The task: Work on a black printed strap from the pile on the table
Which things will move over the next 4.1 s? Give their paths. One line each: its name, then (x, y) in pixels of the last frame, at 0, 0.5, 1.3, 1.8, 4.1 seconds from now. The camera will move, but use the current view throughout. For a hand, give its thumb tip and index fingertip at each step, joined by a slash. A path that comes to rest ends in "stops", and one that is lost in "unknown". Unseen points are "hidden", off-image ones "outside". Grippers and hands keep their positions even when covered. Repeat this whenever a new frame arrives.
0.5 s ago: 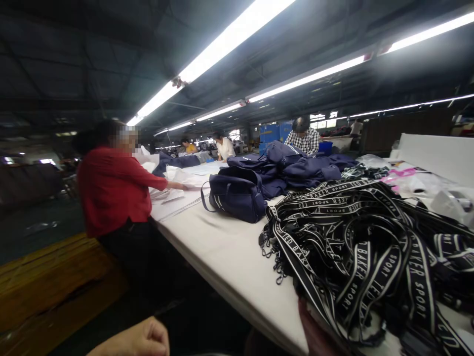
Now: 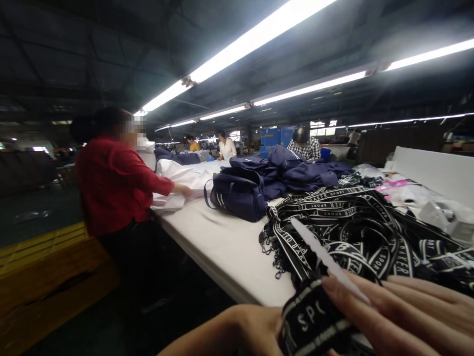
black printed strap: hidden (236, 239) (252, 241) (268, 290) (255, 231)
white serrated tie strip: hidden (297, 302) hidden hidden (287, 292)

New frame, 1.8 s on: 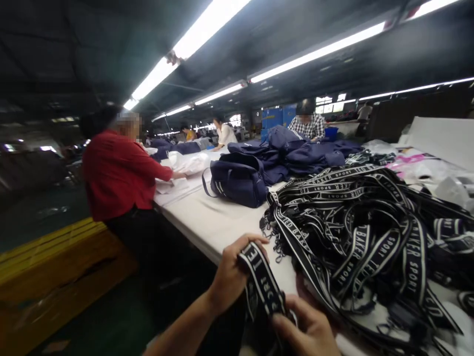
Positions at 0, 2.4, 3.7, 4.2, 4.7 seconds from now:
black printed strap: (261, 282) (248, 219) (308, 309) (307, 310) (301, 326)
white serrated tie strip: hidden (284, 279) (319, 277) (322, 279) (315, 299)
left hand: (262, 246)/(267, 243) (243, 165)/(244, 164) (296, 296)/(304, 276) (304, 304)/(307, 282) (302, 303)/(305, 299)

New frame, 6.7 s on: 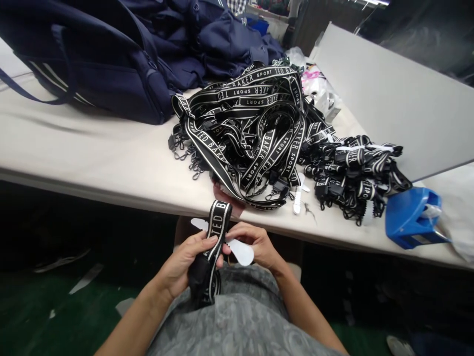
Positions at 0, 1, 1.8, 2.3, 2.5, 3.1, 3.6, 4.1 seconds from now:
black printed strap: (210, 252) (219, 255) (225, 255) (225, 257) (221, 254) (220, 259) (214, 277) (209, 284)
white serrated tie strip: (228, 244) (229, 261) (233, 263) (228, 266) (207, 247) (214, 256) (225, 260) (226, 266)
left hand: (220, 239)/(223, 239) (231, 250)/(227, 243) (225, 263)/(227, 265) (223, 260)/(223, 262) (220, 258)/(218, 265) (219, 262)/(221, 262) (222, 257)/(223, 262) (228, 264)/(231, 265)
right hand: (231, 248)/(227, 239) (227, 260)/(221, 257) (230, 255)/(227, 254) (225, 267)/(227, 263) (223, 263)/(233, 259) (222, 265)/(214, 268) (221, 253)/(219, 256) (225, 258)/(226, 265)

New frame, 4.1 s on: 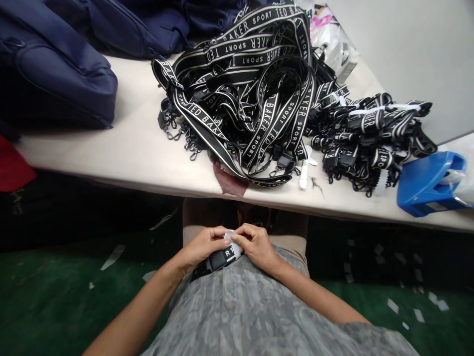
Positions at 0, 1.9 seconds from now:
right hand: (232, 236)/(232, 242) (212, 178)/(203, 174)

